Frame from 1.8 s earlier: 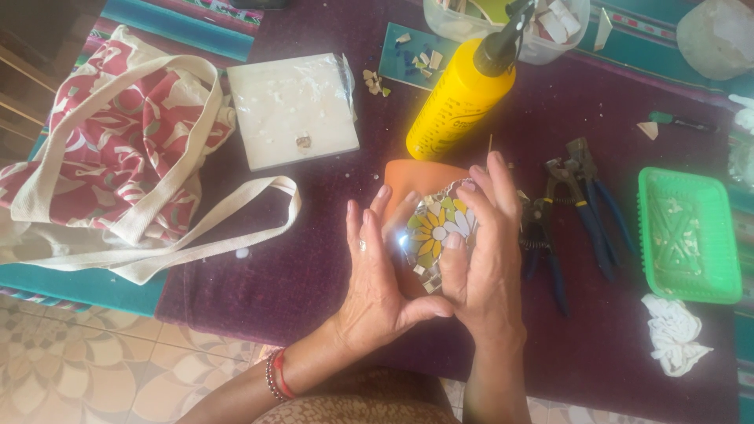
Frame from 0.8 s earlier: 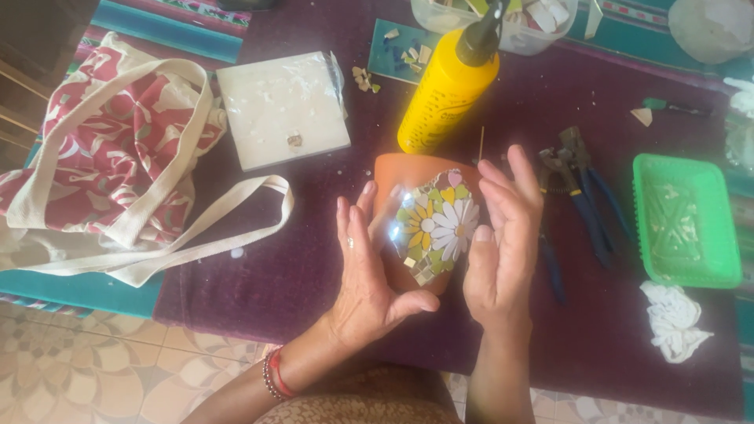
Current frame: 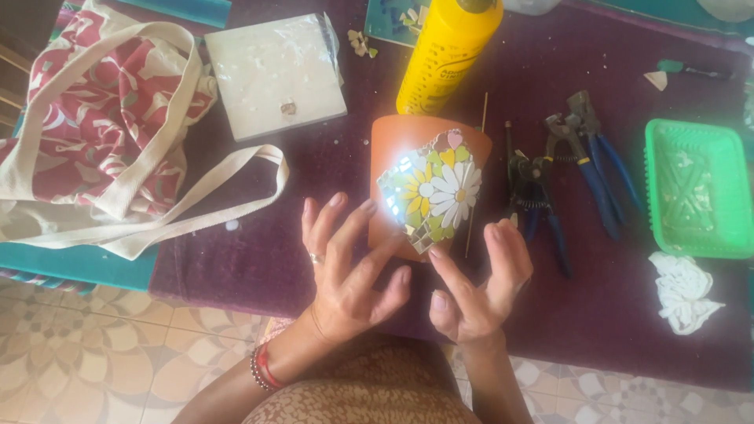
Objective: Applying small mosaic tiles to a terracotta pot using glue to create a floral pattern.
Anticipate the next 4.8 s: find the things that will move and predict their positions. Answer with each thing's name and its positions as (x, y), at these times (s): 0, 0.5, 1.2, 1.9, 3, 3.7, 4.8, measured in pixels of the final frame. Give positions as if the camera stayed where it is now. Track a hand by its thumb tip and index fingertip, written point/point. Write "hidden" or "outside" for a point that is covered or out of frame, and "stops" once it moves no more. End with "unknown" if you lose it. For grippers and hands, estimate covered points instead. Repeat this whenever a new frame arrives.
left hand: (406, 266)/(401, 236) (407, 274)/(405, 235) (403, 273)/(397, 243) (404, 276)/(398, 235) (416, 286)/(416, 249) (427, 291)/(422, 241) (431, 290)/(411, 222)
right hand: (444, 295)/(435, 250) (442, 285)/(431, 246) (428, 275)/(418, 233) (428, 270)/(415, 235) (440, 291)/(428, 252) (447, 286)/(433, 247) (445, 268)/(435, 226)

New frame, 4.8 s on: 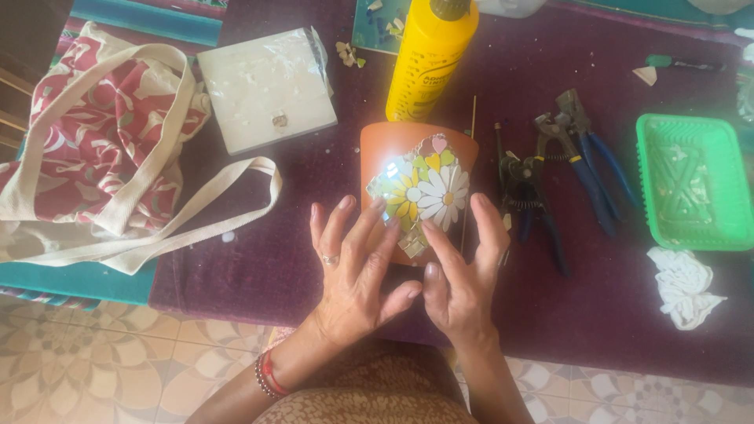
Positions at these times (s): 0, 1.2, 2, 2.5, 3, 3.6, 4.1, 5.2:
left hand: (422, 290)/(400, 223) (421, 294)/(403, 222) (399, 279)/(365, 185) (381, 253)/(349, 173) (383, 256)/(362, 178) (432, 302)/(414, 211) (432, 310)/(412, 209) (429, 331)/(415, 210)
right hand: (435, 267)/(423, 226) (448, 233)/(451, 185) (437, 244)/(452, 189) (440, 251)/(454, 199) (440, 252)/(448, 198) (437, 258)/(430, 207) (435, 257)/(440, 204) (412, 262)/(422, 206)

